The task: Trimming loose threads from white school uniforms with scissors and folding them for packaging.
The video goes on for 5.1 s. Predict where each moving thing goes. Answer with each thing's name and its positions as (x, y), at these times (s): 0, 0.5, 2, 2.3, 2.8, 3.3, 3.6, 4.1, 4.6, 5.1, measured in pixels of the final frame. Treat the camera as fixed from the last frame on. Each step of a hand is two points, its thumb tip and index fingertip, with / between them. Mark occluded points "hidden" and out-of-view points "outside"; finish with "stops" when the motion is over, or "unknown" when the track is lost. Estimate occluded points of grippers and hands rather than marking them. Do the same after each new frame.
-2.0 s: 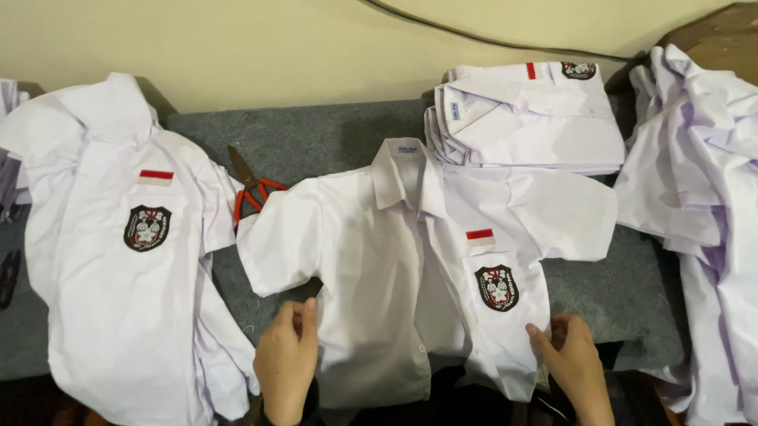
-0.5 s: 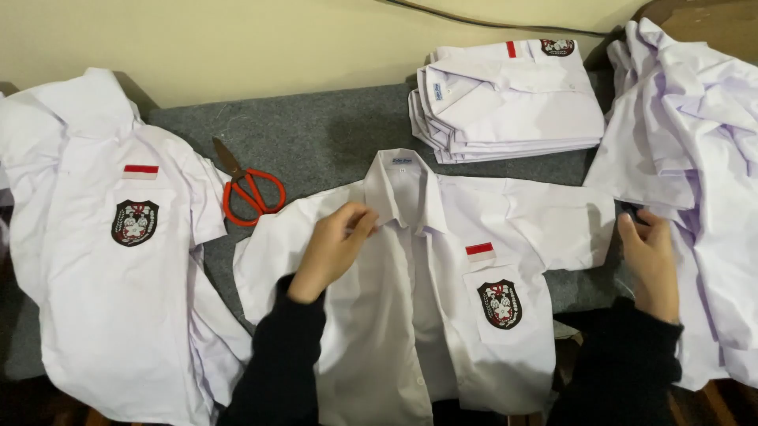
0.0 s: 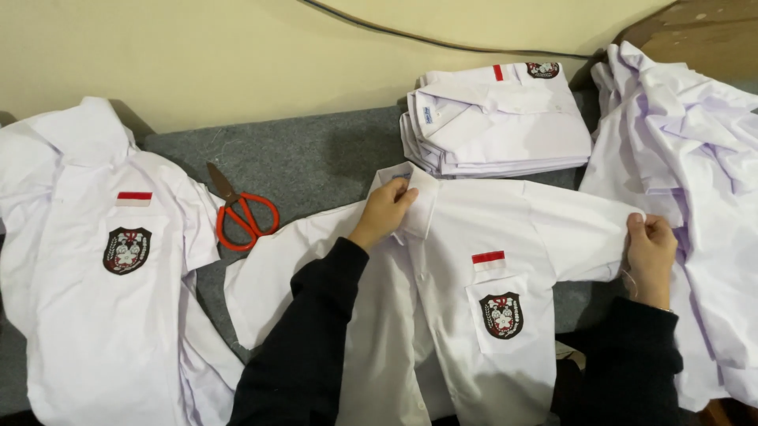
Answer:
left hand: (415, 191)/(406, 201) (431, 192)/(426, 162) (447, 197)/(438, 191) (461, 195)/(441, 190) (465, 184)/(472, 191) (500, 196)/(494, 194) (506, 191)/(499, 187) (516, 191)/(505, 190) (527, 191)/(511, 183) (536, 181)/(513, 188)
right hand: (634, 215)/(634, 225) (604, 223)/(610, 215) (602, 264)/(602, 271) (645, 270)/(654, 277) (629, 246)/(644, 242) (621, 211)/(628, 211) (616, 262)/(605, 286) (574, 278)/(589, 301) (607, 259)/(588, 257) (657, 245)/(624, 230)

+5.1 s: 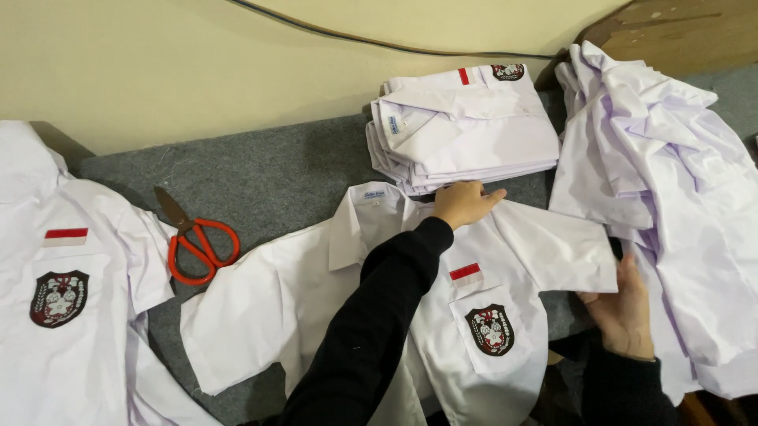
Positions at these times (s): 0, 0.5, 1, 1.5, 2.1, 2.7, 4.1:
left hand: (504, 193)/(482, 199) (502, 201)/(482, 206) (482, 197)/(475, 188) (412, 204)/(400, 205) (409, 201)/(396, 198) (402, 194)/(397, 185) (354, 175)/(344, 164)
right hand: (625, 257)/(593, 240) (595, 232)/(601, 226) (572, 227)/(595, 224) (446, 216)/(449, 204) (449, 204)/(454, 198) (439, 201)/(444, 201) (447, 201)/(453, 192)

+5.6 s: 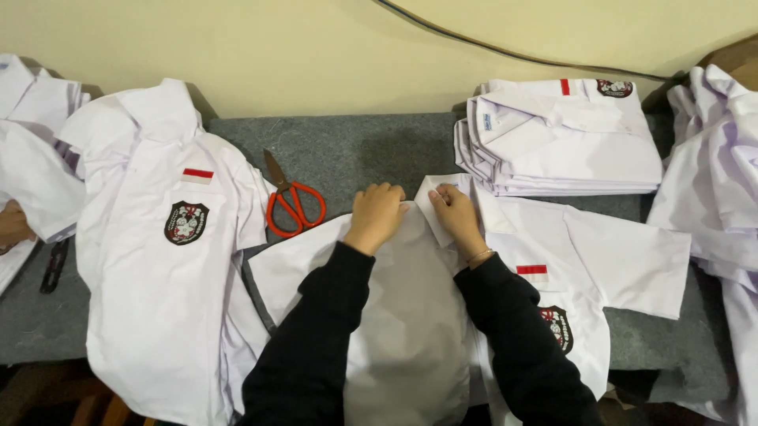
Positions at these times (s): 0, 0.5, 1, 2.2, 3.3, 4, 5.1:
left hand: (404, 210)/(399, 203) (414, 202)/(413, 195) (411, 196)/(411, 195) (420, 198)/(423, 174) (466, 183)/(475, 176) (464, 191)/(470, 175) (473, 185)/(467, 180)
right hand: (432, 191)/(434, 193) (432, 193)/(433, 190) (437, 190)/(435, 186) (431, 267)/(429, 246) (480, 377)/(483, 367) (628, 246)/(631, 238) (495, 200)/(498, 198)

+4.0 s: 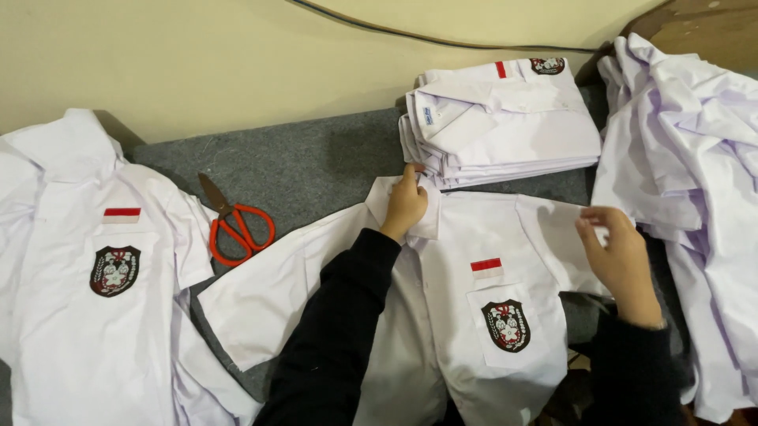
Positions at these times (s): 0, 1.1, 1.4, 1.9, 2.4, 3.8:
white short-sleeved school uniform shirt: (426, 302) (428, 299) (431, 301) (429, 303) (433, 327) (433, 316)
left hand: (419, 188)/(423, 171) (427, 181)/(421, 176) (399, 267)/(386, 271) (344, 419)/(325, 390) (309, 423)/outside (417, 194)/(425, 194)
right hand: (579, 226)/(582, 216) (451, 193)/(453, 191) (461, 228)/(463, 217) (552, 367)/(566, 362) (580, 368)/(592, 358) (447, 206)/(451, 208)

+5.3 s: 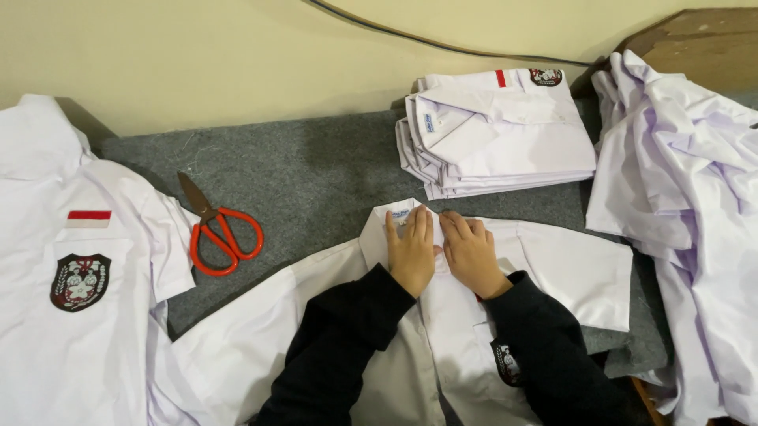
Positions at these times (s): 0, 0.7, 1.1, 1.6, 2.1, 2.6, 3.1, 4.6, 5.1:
left hand: (442, 246)/(429, 215) (412, 202)/(414, 190) (418, 221)/(421, 210) (422, 230)/(418, 205) (426, 233)/(416, 203) (359, 205)/(363, 193) (372, 219)/(371, 210) (399, 260)/(392, 226) (401, 261)/(388, 213)
right hand: (448, 241)/(442, 220) (433, 252)/(431, 218) (410, 254)/(413, 225) (412, 285)/(417, 249) (420, 313)/(417, 280) (401, 275)/(414, 268) (404, 266)/(401, 247) (407, 296)/(395, 268) (405, 299)/(396, 269)

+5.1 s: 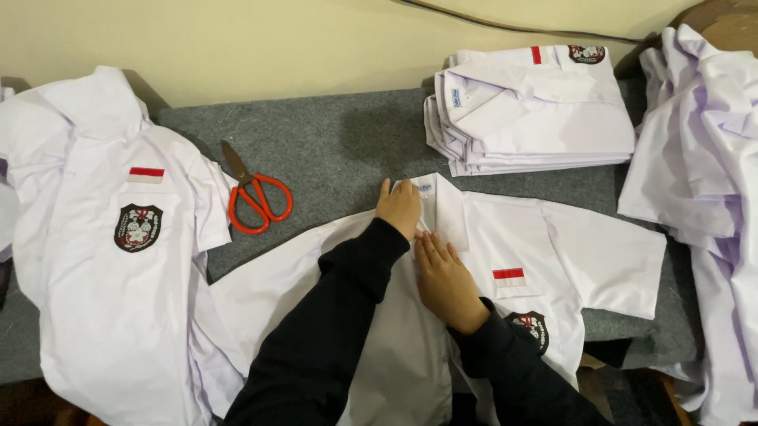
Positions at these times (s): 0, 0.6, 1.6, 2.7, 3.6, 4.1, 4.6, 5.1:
white short-sleeved school uniform shirt: (443, 308) (442, 309) (439, 306) (443, 306) (436, 283) (436, 291) (435, 289) (432, 286)
left hand: (423, 236)/(413, 189) (421, 240)/(405, 198) (429, 244)/(410, 201) (423, 241)/(408, 166) (331, 191)/(325, 194) (420, 230)/(421, 222) (432, 212)/(421, 217) (430, 226)/(421, 217)
right hand: (423, 270)/(416, 240) (435, 275)/(417, 246) (437, 229)/(441, 219) (434, 228)/(430, 188) (490, 177)/(500, 175) (416, 260)/(440, 248) (437, 262)/(441, 255) (424, 243)/(432, 236)

